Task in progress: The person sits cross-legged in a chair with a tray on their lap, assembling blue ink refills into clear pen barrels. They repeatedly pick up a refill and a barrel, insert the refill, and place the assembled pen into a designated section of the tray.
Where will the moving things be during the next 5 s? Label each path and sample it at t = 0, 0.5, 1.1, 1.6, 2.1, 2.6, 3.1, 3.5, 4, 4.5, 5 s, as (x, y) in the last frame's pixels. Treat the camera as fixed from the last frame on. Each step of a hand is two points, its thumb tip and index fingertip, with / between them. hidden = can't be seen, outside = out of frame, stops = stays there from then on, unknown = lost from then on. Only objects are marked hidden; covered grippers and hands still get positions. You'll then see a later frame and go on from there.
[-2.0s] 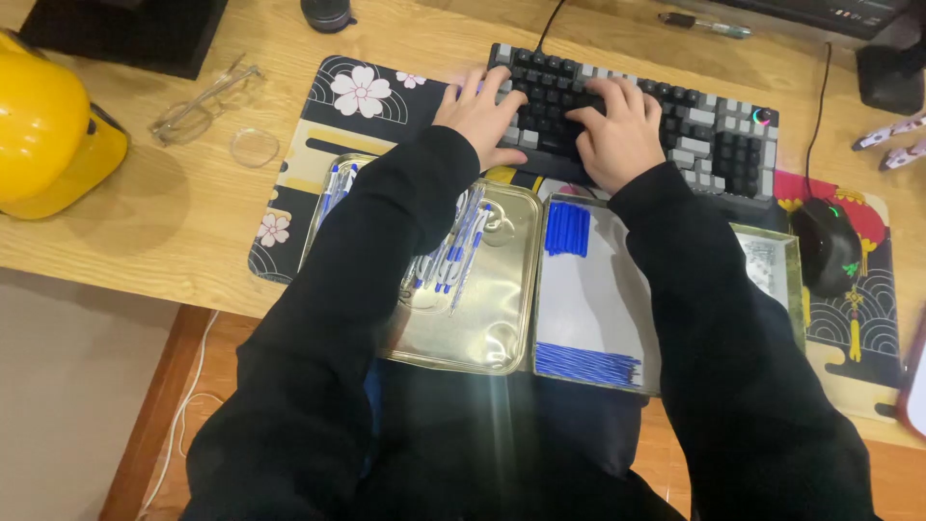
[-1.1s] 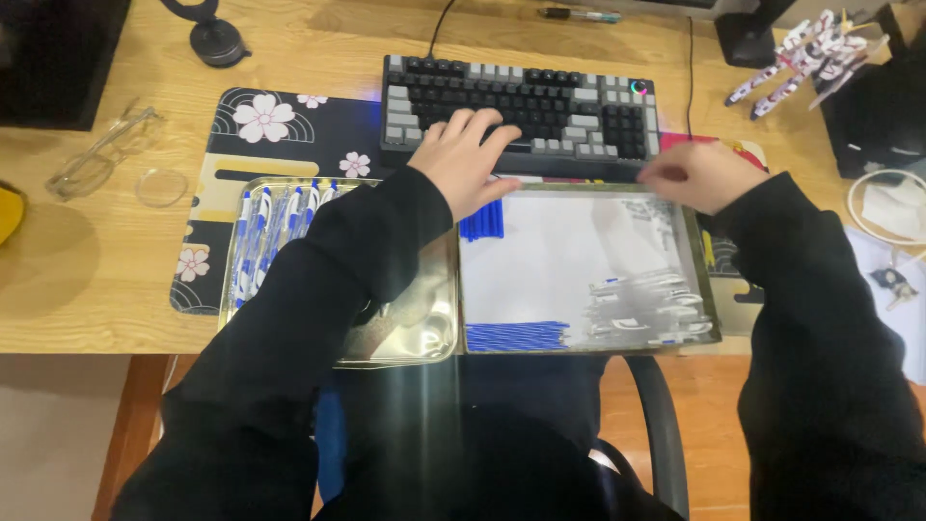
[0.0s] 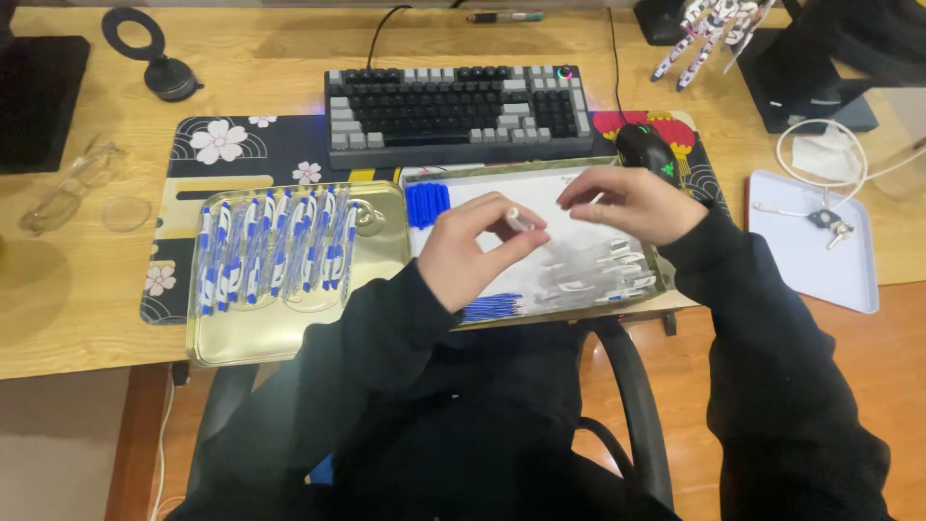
clear pen barrel with white clip: (514, 221) (469, 349) (448, 324) (445, 330) (429, 325) (430, 324) (398, 317) stops
thin blue ink refill: hidden hidden hidden hidden hidden (487, 305) (460, 250) (492, 267) (502, 266) (492, 273) (457, 291)
left hand: (550, 243)/(545, 224) (485, 342)/(490, 331) (482, 321)/(480, 304) (483, 321)/(477, 302) (468, 322)/(465, 308) (470, 322)/(467, 308) (447, 306)/(440, 291) (443, 305)/(438, 289) (443, 305)/(446, 295) (438, 304)/(439, 296) (443, 304)/(435, 292)
right hand: (569, 215)/(557, 201) (606, 211)/(608, 211) (494, 314)/(486, 305) (483, 316)/(479, 309) (474, 300)/(478, 293) (478, 298)/(484, 292) (486, 262)/(465, 254) (479, 284)/(485, 272) (497, 273)/(495, 269) (492, 278)/(481, 275) (462, 296)/(447, 289)

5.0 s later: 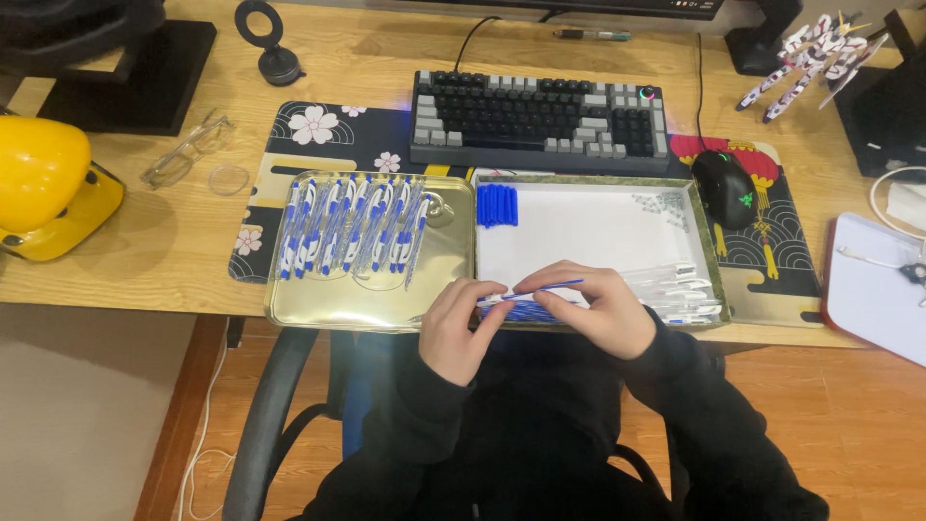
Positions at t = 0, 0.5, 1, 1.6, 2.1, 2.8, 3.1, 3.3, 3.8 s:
clear pen barrel with white clip: (469, 307) (454, 306) (449, 308) (448, 309) (457, 311) (469, 316) (471, 318) (470, 320) (474, 327)
blue pen plunger: hidden (513, 206) (534, 205) (538, 247) (542, 290) (524, 304) (520, 307) (513, 308) (473, 302)
left hand: (511, 302)/(505, 289) (502, 301)/(494, 289) (499, 301)/(491, 289) (497, 301)/(492, 290) (502, 304)/(506, 291) (509, 311)/(513, 297) (511, 314)/(516, 300) (511, 315)/(515, 299) (475, 314)/(481, 305)
right hand: (534, 296)/(520, 287) (527, 246)/(505, 207) (539, 247)/(527, 209) (550, 250)/(531, 236) (536, 300)/(533, 282) (533, 308)/(534, 296) (519, 317)/(530, 304) (540, 317)/(534, 291) (709, 203)/(740, 169)

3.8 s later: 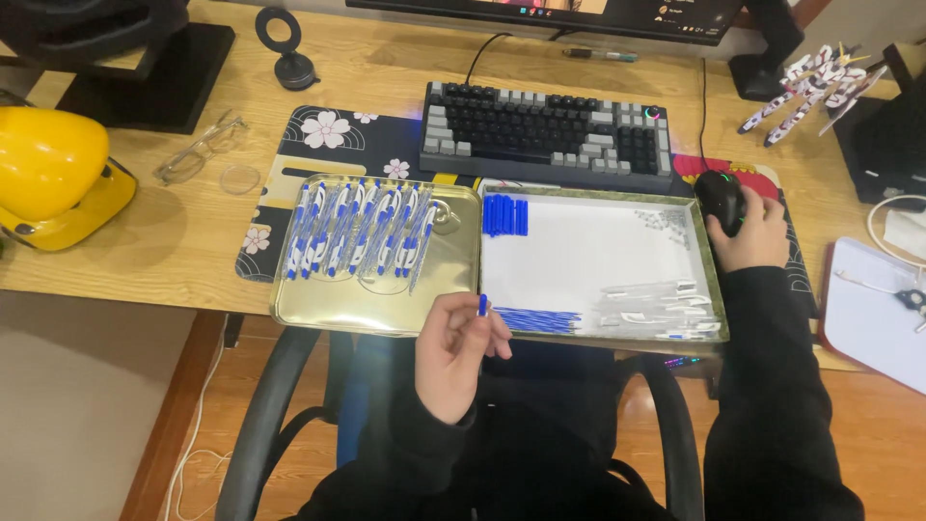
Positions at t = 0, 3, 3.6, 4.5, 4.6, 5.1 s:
clear pen barrel with white clip: (482, 330) (212, 386) (450, 373) (458, 374) (460, 376) (478, 363)
blue pen plunger: (482, 305) hidden (410, 327) (422, 324) (423, 323) (435, 321)
black wired computer mouse: (722, 204) (740, 219) (744, 218) (753, 206) stops
left hand: (484, 317)/(489, 309) (134, 406)/(184, 428) (408, 318)/(423, 355) (417, 309)/(431, 344) (421, 312)/(431, 347) (426, 310)/(446, 331)
right hand: (711, 221)/(743, 189) (727, 227)/(758, 196) (729, 227)/(752, 196) (738, 212)/(760, 183) stops

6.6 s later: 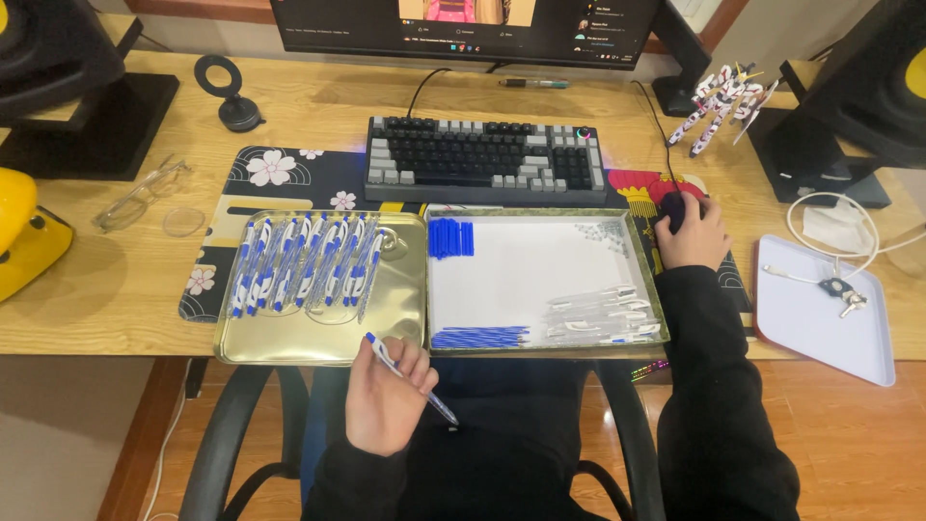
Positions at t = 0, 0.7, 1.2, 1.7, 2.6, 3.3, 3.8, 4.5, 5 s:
clear pen barrel with white clip: (414, 381) (404, 402) (398, 396) (401, 402) (408, 398) (407, 402) (402, 396) (407, 401) (413, 402)
blue pen plunger: (370, 339) (364, 347) (360, 352) (361, 358) (374, 348) (368, 347) (363, 347) hidden hidden
left hand: (368, 337)/(393, 366) (374, 355)/(379, 390) (352, 343)/(373, 388) (343, 344)/(374, 390) (358, 337)/(386, 375) (376, 345)/(382, 379) (357, 338)/(377, 382) (370, 344)/(381, 387) (381, 346)/(390, 387)

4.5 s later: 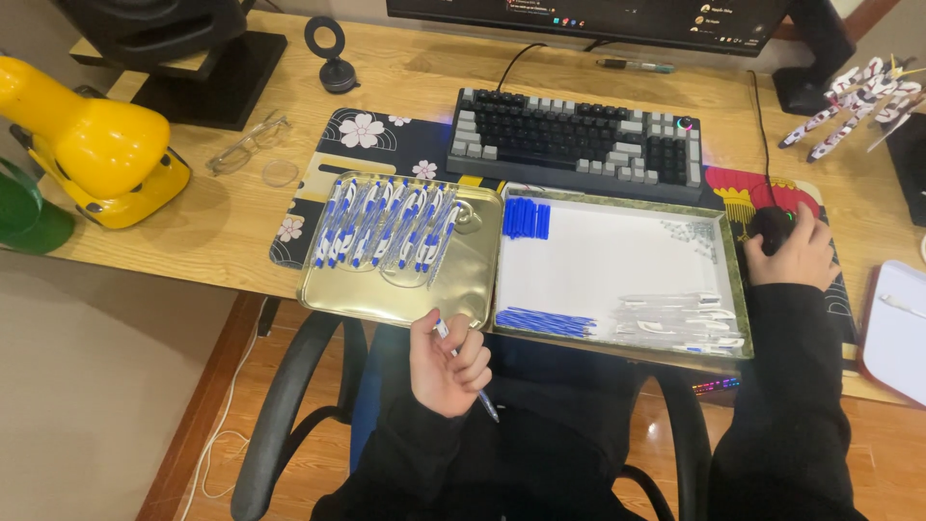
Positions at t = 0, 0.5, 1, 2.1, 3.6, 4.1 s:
clear pen barrel with white clip: (469, 372) (476, 374) (474, 373) (446, 281) (447, 249) (447, 249)
blue pen plunger: hidden hidden (447, 323) hidden (434, 289) (434, 289)
left hand: (441, 312)/(446, 354) (452, 315)/(455, 356) (440, 309)/(454, 354) (455, 295)/(454, 281) (638, 306)/(627, 295) (623, 314)/(623, 319)
right hand: (758, 241)/(800, 208) (759, 241)/(797, 216) (760, 241)/(799, 221) (757, 242)/(796, 211) (747, 246)/(783, 215) (748, 243)/(779, 214)

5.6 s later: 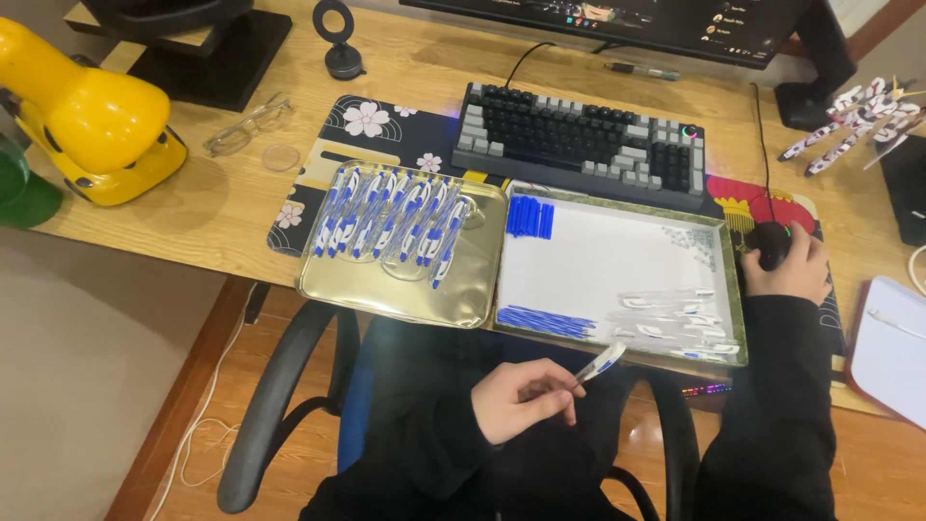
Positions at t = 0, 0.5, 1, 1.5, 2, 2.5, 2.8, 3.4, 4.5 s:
black wired computer mouse: (770, 249) (775, 248) (785, 250) (783, 250) (785, 250) stops
clear pen barrel with white clip: (576, 379) (578, 389) (570, 397) (565, 393) (567, 394) (566, 394) (534, 352) (483, 313) (539, 344)
left hand: (568, 397)/(578, 393) (570, 397)/(588, 382) (574, 410)/(579, 395) (574, 406)/(563, 394) (576, 409)/(565, 396) (576, 412)/(566, 396) (535, 359)/(542, 350) (494, 320)/(481, 305) (542, 347)/(562, 323)
right hand: (755, 255)/(789, 226) (756, 255)/(784, 229) (762, 258)/(801, 233) (762, 258)/(800, 233) (762, 258)/(800, 236) (763, 258)/(802, 236) (763, 259)/(801, 236) (687, 252)/(691, 243) (573, 334)/(568, 330)

